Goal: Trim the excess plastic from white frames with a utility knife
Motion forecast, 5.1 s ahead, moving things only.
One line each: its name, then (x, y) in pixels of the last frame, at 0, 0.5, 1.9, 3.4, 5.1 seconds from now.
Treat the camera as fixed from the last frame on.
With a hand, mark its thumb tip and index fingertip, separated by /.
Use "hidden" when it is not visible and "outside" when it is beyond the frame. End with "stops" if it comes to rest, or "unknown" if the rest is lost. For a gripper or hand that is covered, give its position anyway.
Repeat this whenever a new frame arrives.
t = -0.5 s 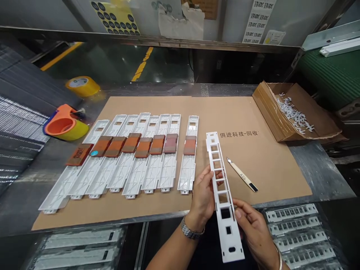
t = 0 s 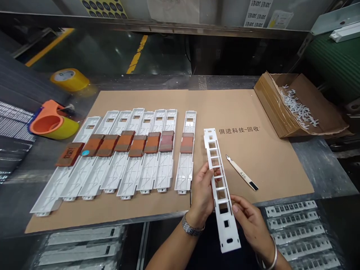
white plastic frame with square cutouts: (220, 185) (216, 183) (216, 174) stops
utility knife: (242, 173) (240, 170) (234, 160) (237, 144) (228, 165)
left hand: (216, 167)/(218, 164) (213, 173)/(207, 161) (225, 175)/(222, 166) (223, 175)/(223, 168) (225, 177)/(223, 169)
right hand: (232, 205)/(225, 198) (240, 170)/(239, 169) (228, 153)/(223, 150) (224, 142)/(227, 143) (219, 151)/(214, 150)

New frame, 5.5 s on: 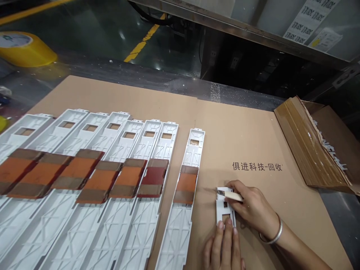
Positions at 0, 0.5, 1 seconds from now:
utility knife: (235, 197) (238, 193) (250, 208)
right hand: (231, 197)/(225, 190) (236, 197)/(226, 192) (244, 203)/(230, 193)

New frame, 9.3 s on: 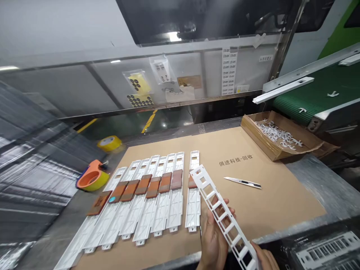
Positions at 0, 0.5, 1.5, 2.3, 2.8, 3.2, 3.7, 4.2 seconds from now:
white plastic frame with square cutouts: (223, 219) (216, 226) (207, 229) (205, 228) (204, 227) (202, 224) stops
left hand: (209, 209)/(217, 198) (198, 198)/(207, 194) (192, 197)/(201, 193) (189, 198)/(199, 194) (189, 198)/(197, 193) (187, 198)/(195, 192) stops

